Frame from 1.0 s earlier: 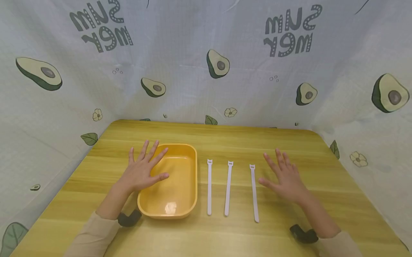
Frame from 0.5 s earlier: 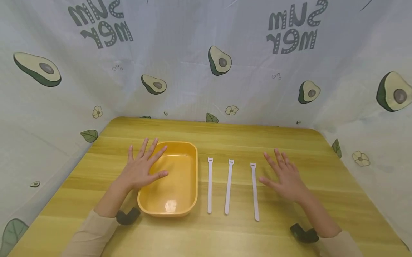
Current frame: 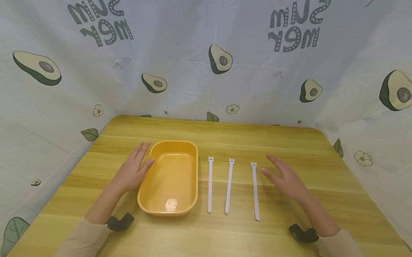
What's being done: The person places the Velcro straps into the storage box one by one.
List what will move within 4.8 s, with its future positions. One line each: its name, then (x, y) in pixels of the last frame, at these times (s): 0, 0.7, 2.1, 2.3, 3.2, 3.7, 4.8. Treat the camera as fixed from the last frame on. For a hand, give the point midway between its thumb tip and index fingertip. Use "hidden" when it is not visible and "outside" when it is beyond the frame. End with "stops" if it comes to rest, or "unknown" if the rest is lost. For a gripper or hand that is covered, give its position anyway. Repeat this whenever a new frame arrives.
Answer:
white Velcro strap: (256, 191) (256, 191) (256, 190) (256, 188) (226, 178) (213, 175) (183, 169)
left hand: (159, 152) (156, 162) stops
right hand: (273, 163) (269, 167) (262, 180) (262, 176) (234, 163) (221, 161) (191, 155)

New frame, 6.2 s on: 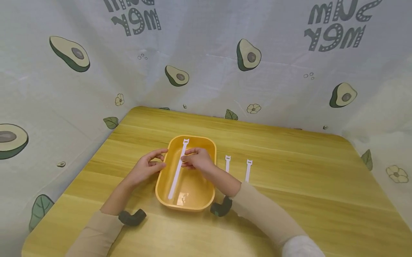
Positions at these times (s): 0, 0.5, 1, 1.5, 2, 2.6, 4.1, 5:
white Velcro strap: (178, 169) (175, 170) (174, 173) (176, 176) stops
right hand: (189, 157) (185, 159) (185, 162) (186, 166) (186, 166) (185, 166) (227, 162) (260, 173)

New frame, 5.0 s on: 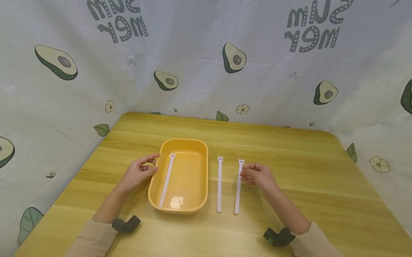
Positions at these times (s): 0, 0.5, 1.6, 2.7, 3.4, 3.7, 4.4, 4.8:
white Velcro strap: (239, 186) (239, 186) (240, 185) (239, 183) (230, 178) (225, 177) (210, 172) (200, 169)
right hand: (251, 170) (251, 175) (248, 178) (248, 172) (239, 167) (235, 166) (221, 162) (211, 158)

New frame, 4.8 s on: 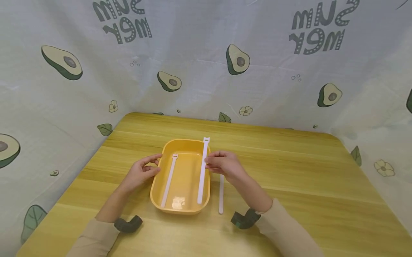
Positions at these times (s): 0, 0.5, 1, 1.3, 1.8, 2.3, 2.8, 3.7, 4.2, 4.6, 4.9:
white Velcro strap: (203, 171) (190, 168) (181, 169) (178, 170) (175, 173) (176, 177) (177, 181) stops
right hand: (213, 160) (200, 158) (191, 158) (188, 159) (185, 163) (185, 168) (187, 172) stops

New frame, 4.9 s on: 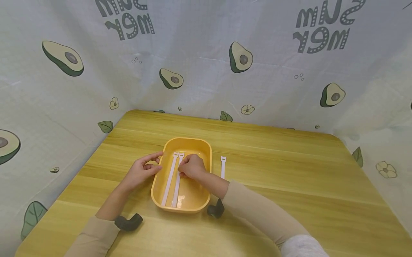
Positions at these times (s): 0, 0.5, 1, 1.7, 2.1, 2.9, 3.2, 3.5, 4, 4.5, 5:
right hand: (186, 170) (187, 162) (199, 161) (222, 161) (230, 165) (232, 174) (231, 176) (230, 177) (231, 176) (232, 172) (232, 165)

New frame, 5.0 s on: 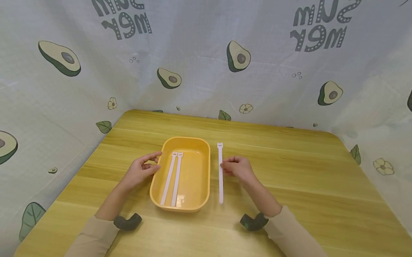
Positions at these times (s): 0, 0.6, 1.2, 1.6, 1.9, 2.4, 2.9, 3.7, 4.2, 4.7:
white Velcro strap: (221, 173) (212, 168) (201, 166) (191, 166) (186, 167) (181, 168) (179, 171) (182, 175) stops
right hand: (230, 164) (222, 160) (210, 158) (199, 157) (195, 158) (189, 160) (187, 162) (191, 168) (194, 173) (196, 173)

